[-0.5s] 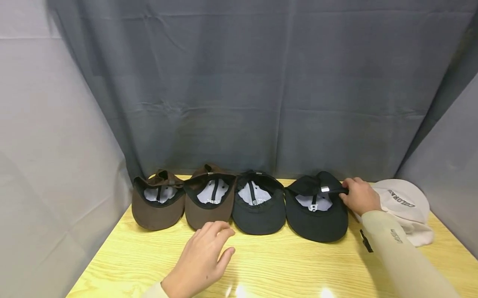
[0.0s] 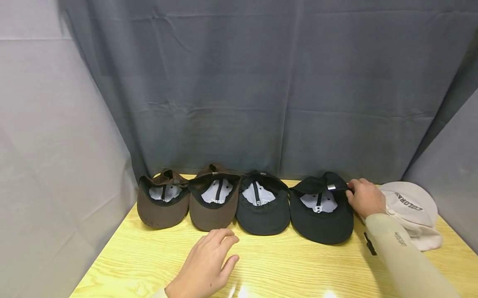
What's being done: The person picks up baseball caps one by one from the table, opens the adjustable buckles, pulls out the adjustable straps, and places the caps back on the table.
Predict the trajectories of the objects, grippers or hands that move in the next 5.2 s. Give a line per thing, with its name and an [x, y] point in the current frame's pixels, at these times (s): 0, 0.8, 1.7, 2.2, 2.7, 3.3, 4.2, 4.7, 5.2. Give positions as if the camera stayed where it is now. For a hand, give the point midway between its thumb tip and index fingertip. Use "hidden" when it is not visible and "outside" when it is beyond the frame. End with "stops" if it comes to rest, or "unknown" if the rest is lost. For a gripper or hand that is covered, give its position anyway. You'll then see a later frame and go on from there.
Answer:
black baseball cap with small white logo: [321, 208] [323, 208] [337, 211] [320, 218] [325, 226] [322, 231] [310, 229] stops
left hand: [245, 246] [241, 245] [250, 245] [252, 241] [251, 238] [259, 224] [289, 196] [308, 192] [313, 200]
right hand: [353, 187] [353, 175] [358, 169] [345, 173] [338, 174] [335, 182] [324, 184] [323, 186] [326, 188]

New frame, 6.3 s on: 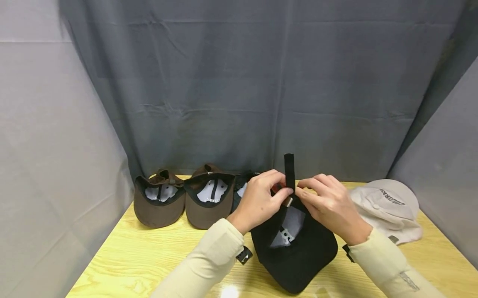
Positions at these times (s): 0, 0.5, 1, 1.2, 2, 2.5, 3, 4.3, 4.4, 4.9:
black baseball cap with small white logo: [293, 236] [296, 238] [301, 237] [302, 237] [301, 238] [300, 234] [293, 237] [291, 246] stops
left hand: [295, 189] [295, 191] [294, 193] [292, 191] [291, 197] [294, 202] [292, 199] [293, 195] [292, 196] [290, 199]

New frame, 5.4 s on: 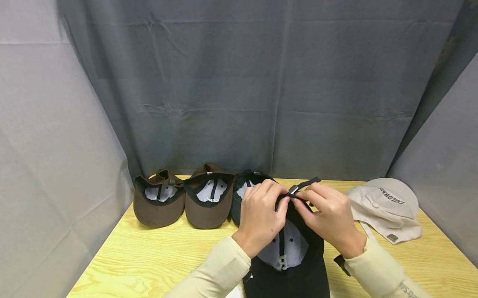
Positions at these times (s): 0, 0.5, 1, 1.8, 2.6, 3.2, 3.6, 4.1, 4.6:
black baseball cap with small white logo: [287, 249] [287, 249] [287, 250] [283, 250] [277, 252] [285, 245] [278, 239] [303, 227] hidden
left hand: [293, 192] [290, 196] [291, 193] [285, 196] [287, 193] [266, 206] [258, 190] [276, 202] unknown
right hand: [300, 196] [307, 192] [303, 195] [303, 191] [299, 197] [306, 185] [312, 190] [323, 169] unknown

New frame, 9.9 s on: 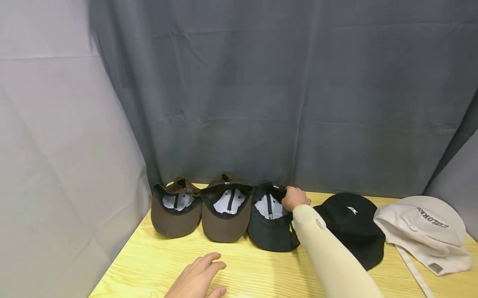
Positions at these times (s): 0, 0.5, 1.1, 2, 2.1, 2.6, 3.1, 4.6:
black baseball cap with embroidered lettering: [272, 216] [274, 217] [281, 221] [298, 253] [298, 255] [300, 266] [294, 269] [298, 281]
left hand: [233, 273] [238, 276] [244, 277] [256, 249] [263, 241] [288, 228] [286, 220] [293, 230]
right hand: [291, 194] [297, 184] [303, 178] [314, 202] [313, 204] [311, 212] [315, 222] [311, 228]

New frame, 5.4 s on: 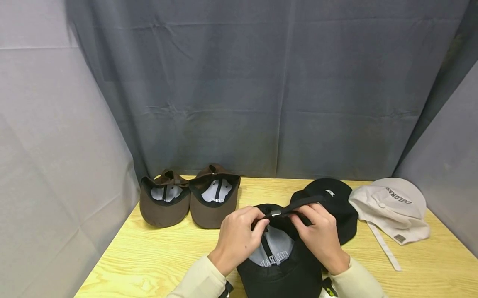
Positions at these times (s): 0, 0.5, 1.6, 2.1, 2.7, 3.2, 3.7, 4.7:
black baseball cap with embroidered lettering: [278, 252] [273, 252] [285, 254] [289, 256] [289, 254] stops
left hand: [273, 219] [268, 222] [288, 211] [289, 214] [288, 208] [287, 203] [282, 201] [270, 198]

